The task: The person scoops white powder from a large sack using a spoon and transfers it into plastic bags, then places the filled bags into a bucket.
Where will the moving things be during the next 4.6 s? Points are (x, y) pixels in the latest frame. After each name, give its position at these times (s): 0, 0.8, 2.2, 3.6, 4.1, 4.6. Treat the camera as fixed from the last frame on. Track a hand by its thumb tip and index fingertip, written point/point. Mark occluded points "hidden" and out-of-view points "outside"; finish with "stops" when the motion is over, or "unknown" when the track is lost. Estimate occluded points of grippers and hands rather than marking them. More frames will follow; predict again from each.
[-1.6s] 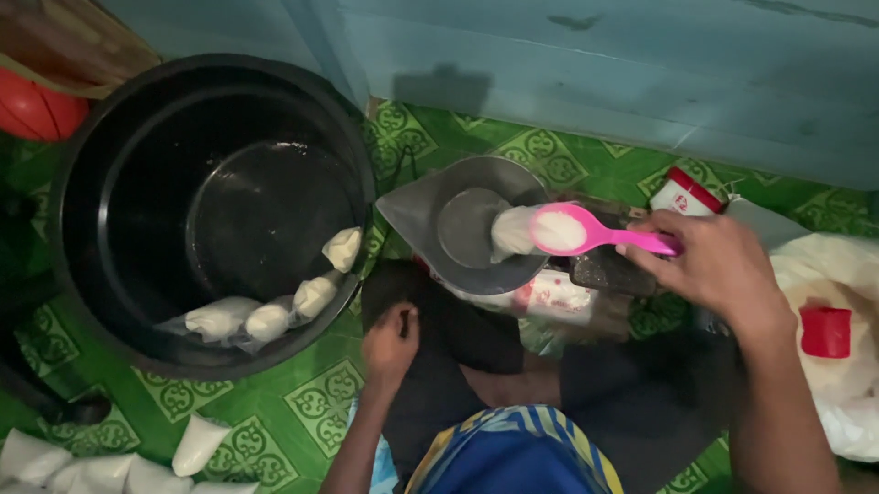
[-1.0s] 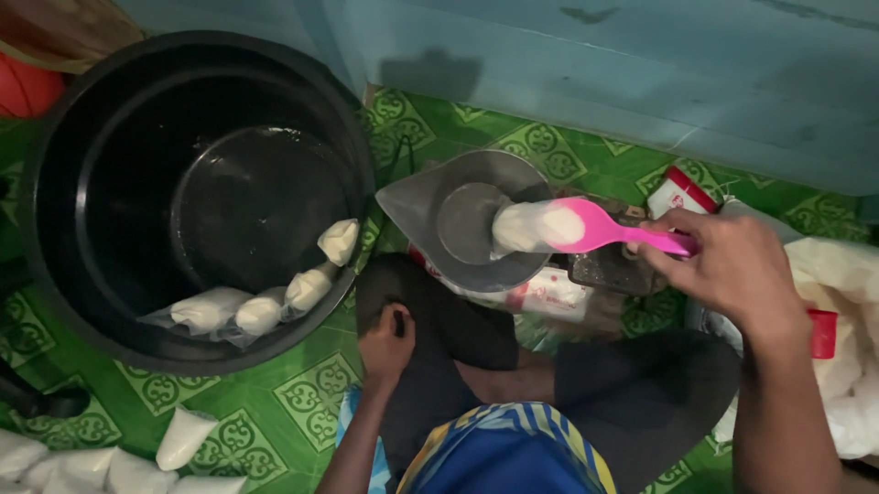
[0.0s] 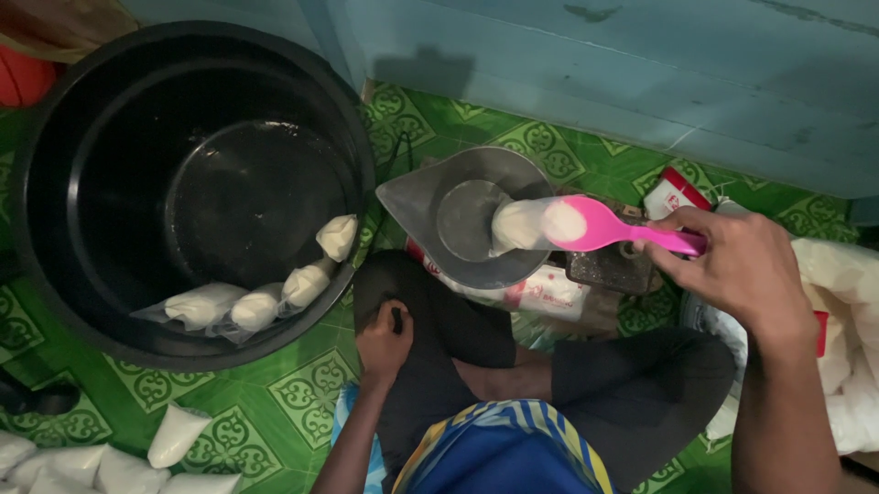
right hand: (656, 249)/(673, 229) (663, 250)/(678, 231) (657, 248)/(680, 232) (664, 255)/(689, 227) (654, 259)/(681, 230) (635, 257)/(648, 232)

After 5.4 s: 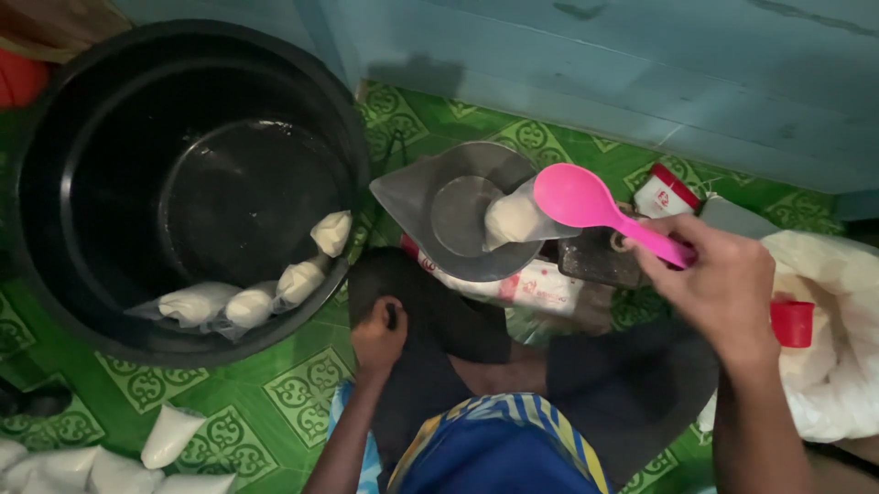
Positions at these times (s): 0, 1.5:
pink plastic spoon: (608, 213) (695, 292)
left hand: (398, 311)/(395, 304) (535, 195)/(557, 154)
right hand: (640, 246)/(657, 226) (724, 335)/(732, 319)

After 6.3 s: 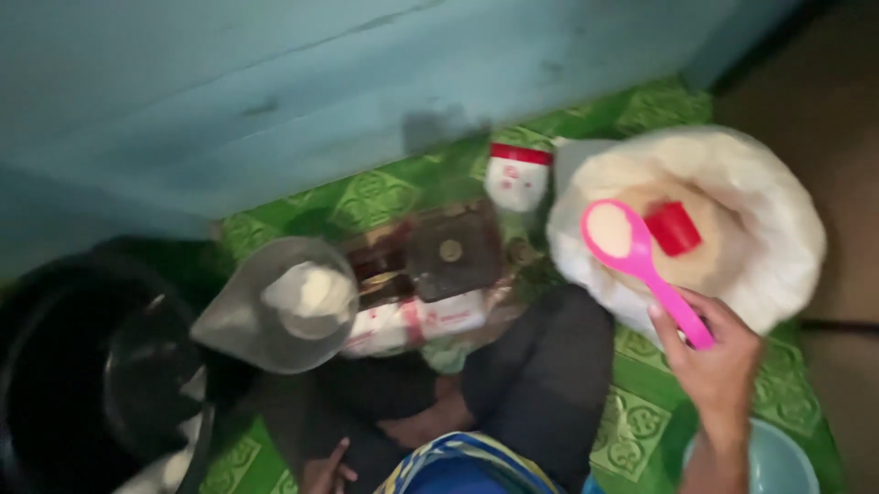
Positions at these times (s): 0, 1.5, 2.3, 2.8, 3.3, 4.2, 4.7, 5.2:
pink plastic spoon: (646, 270) (305, 284) (308, 281) (306, 282) (312, 281) (313, 280) (307, 284) (299, 289)
left hand: (343, 449)/(352, 457) (346, 444)/(360, 485) stops
right hand: (659, 314)/(677, 293) (336, 288)/(325, 263) (336, 285)/(333, 259) (336, 285)/(331, 259) (343, 282)/(333, 257) (343, 283)/(337, 253) (335, 290)/(332, 259) (327, 298)/(323, 266)

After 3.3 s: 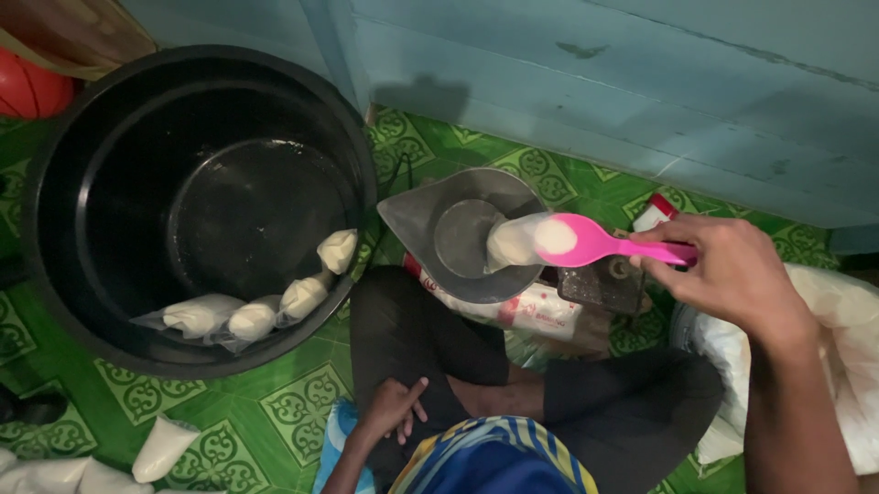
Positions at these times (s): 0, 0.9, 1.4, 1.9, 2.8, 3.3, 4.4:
pink plastic spoon: (606, 244) (606, 244) (607, 245) (608, 246) (594, 249) (611, 253) (751, 329)
left hand: (424, 382)/(420, 424) (424, 383)/(420, 425) (424, 384)/(420, 424) (426, 382)/(421, 423) (425, 380)/(420, 423) (424, 381)/(419, 423) (369, 368)/(359, 403)
right hand: (658, 267)/(652, 239) (659, 268)/(656, 238) (659, 270)/(655, 241) (653, 273)/(656, 244) (623, 277)/(617, 252) (646, 288)/(657, 263) (748, 379)/(759, 360)

